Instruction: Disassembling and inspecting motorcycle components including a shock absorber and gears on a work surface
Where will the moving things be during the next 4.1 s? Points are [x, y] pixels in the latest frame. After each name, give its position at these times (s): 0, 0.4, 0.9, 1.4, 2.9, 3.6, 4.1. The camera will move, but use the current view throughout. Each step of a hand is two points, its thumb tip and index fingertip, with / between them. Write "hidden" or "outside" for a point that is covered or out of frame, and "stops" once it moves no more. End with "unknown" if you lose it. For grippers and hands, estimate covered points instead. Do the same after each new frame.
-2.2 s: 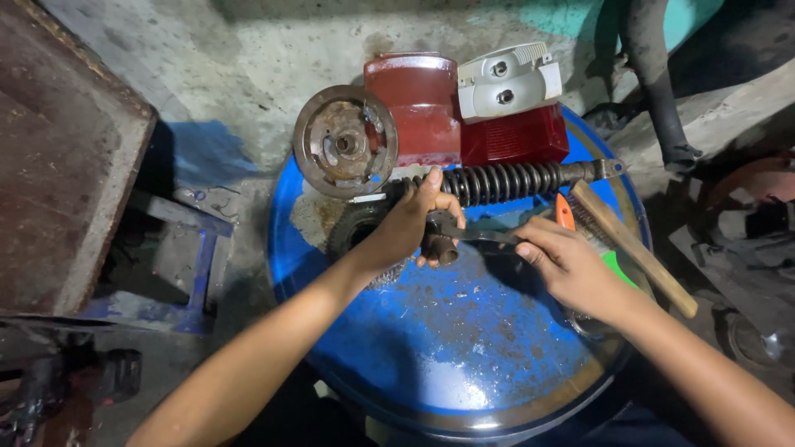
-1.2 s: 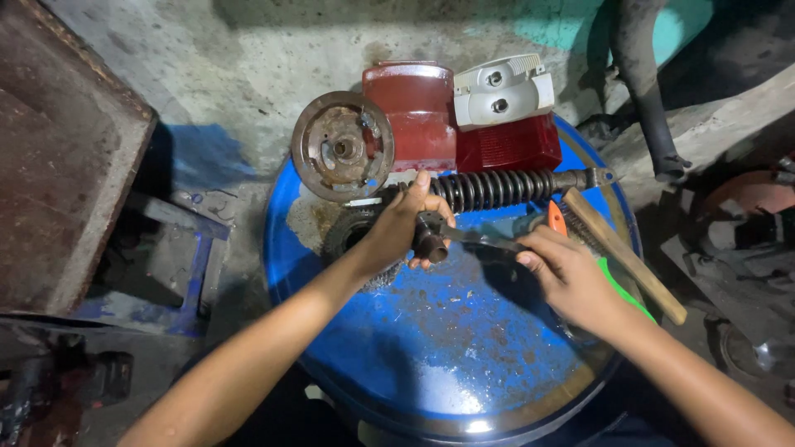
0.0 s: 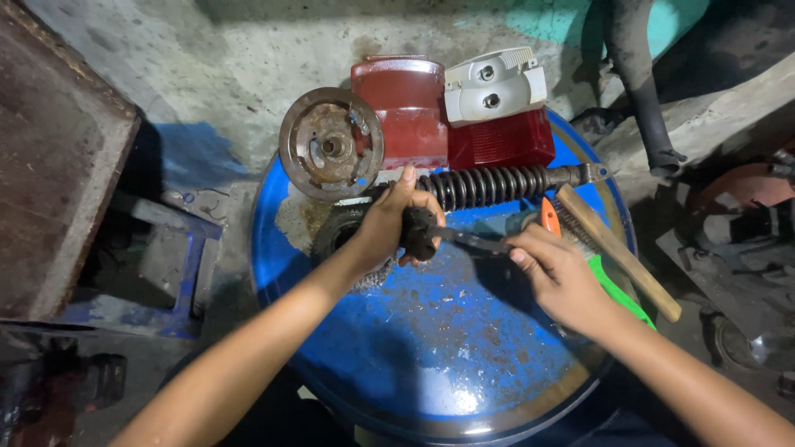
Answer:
right hand: [512, 251]/[499, 251] [497, 254]/[485, 260] [502, 257]/[484, 264] [503, 261]/[485, 265] [510, 249]/[487, 246] [504, 257]/[485, 258] [500, 248]/[480, 251]

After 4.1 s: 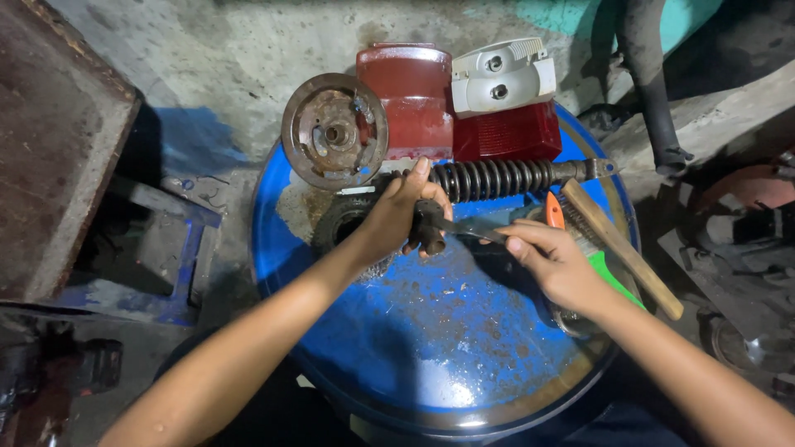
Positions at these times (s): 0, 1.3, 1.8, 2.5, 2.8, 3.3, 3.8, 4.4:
right hand: [508, 241]/[487, 244] [507, 242]/[486, 242] [512, 241]/[490, 238] [511, 231]/[498, 256] [507, 236]/[494, 250] [504, 231]/[493, 241] [505, 240]/[498, 242] [518, 233]/[506, 249]

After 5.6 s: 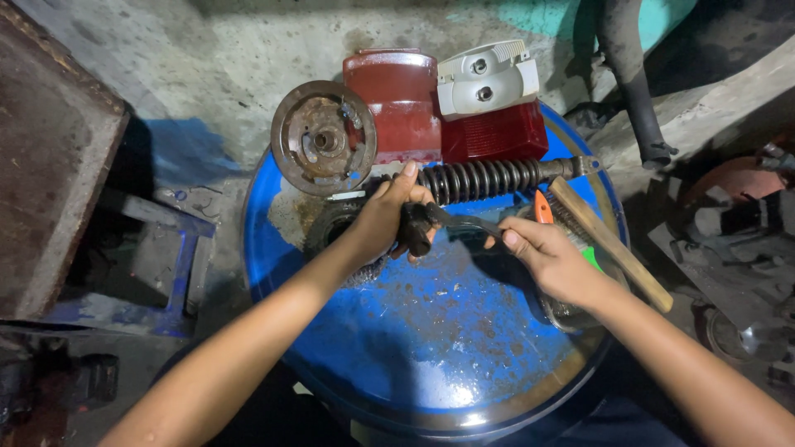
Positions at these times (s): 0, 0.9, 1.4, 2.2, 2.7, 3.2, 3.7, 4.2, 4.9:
thin curved metal scraper blade: [467, 222] [459, 232] [465, 224] [463, 230] [456, 223] [453, 222] [451, 223] [453, 227] [477, 216]
right hand: [505, 232]/[497, 252] [490, 247]/[477, 254] [502, 232]/[488, 252] [493, 241]/[486, 248] [489, 232]/[485, 253] [483, 230]/[478, 253] [481, 232]/[480, 255] [479, 239]/[487, 257] [512, 233]/[513, 243]

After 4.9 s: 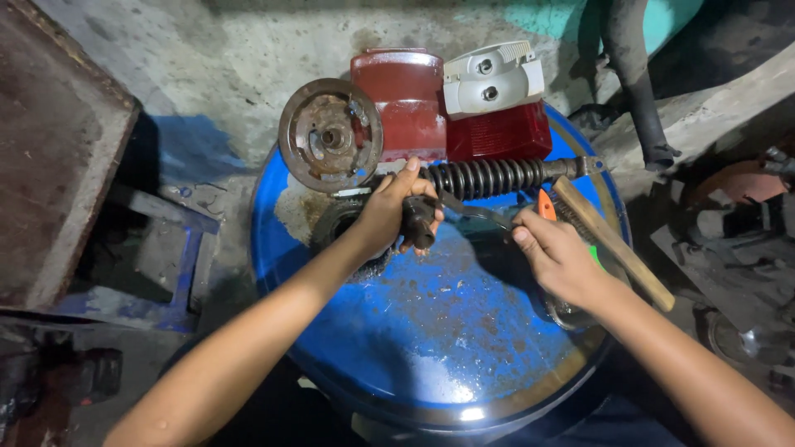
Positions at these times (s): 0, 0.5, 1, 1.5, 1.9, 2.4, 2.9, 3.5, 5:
thin curved metal scraper blade: [481, 214] [458, 223] [471, 230] [460, 221] [479, 231] [469, 233] [477, 220] [482, 216] [472, 229]
right hand: [516, 231]/[516, 241] [483, 235]/[493, 250] [502, 238]/[517, 253] [486, 234]/[497, 249] [516, 245]/[530, 261] [501, 247]/[515, 262] [517, 236]/[521, 248] [521, 231]/[523, 243] [508, 233]/[505, 248]

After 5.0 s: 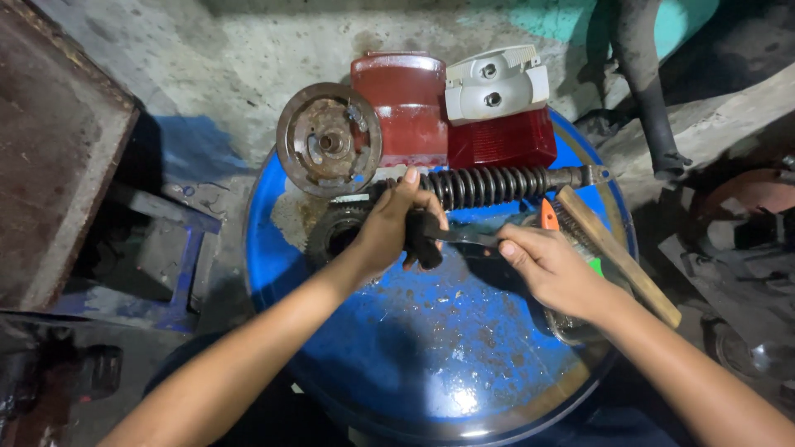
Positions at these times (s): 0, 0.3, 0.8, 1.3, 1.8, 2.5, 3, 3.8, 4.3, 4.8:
dark metal gear shaft: [424, 238] [416, 236] [411, 237] stops
thin curved metal scraper blade: [468, 237] [463, 233] [455, 237] [458, 238] [459, 233] [485, 259] [483, 249] [520, 208] [501, 208] [501, 217]
left hand: [409, 168]/[442, 227] [398, 165]/[433, 226] [398, 168]/[429, 225] [395, 166]/[429, 223] [399, 166]/[430, 225] [397, 165]/[430, 218] stops
right hand: [505, 243]/[502, 258] [497, 238]/[501, 257] [484, 246]/[495, 269] [491, 247]/[496, 266] [493, 242]/[498, 263] [525, 276]/[539, 275] [518, 268]/[534, 267] [537, 242]/[549, 240] [518, 251]/[538, 207] [539, 247]/[547, 238]

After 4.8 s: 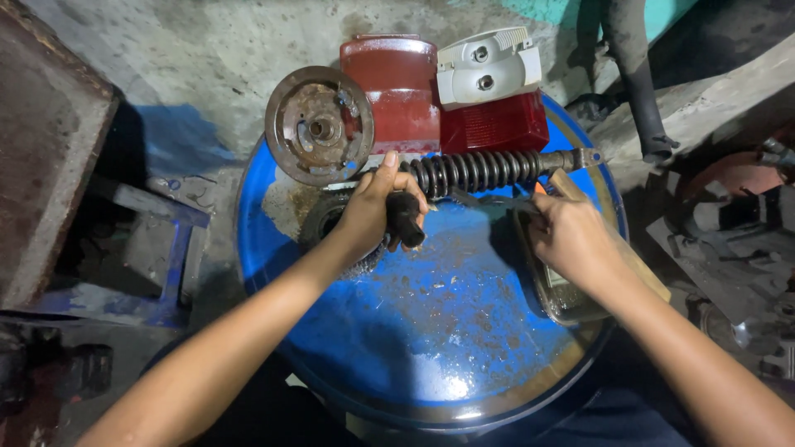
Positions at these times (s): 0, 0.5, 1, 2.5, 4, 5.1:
dark metal gear shaft: [404, 219] [405, 220] [408, 228] [400, 223] [438, 234] [445, 229]
thin curved metal scraper blade: [494, 204] [496, 186] [455, 221] [451, 215] [462, 202] [491, 199]
left hand: [386, 152]/[421, 208] [387, 152]/[420, 209] [396, 161]/[422, 217] [374, 152]/[420, 208] [409, 178]/[431, 207] [472, 257]/[445, 203]
right hand: [533, 233]/[540, 224] [519, 219]/[536, 212] [483, 221]/[499, 241] [484, 227]/[501, 244] [457, 254]/[463, 233] [517, 235]/[527, 219]

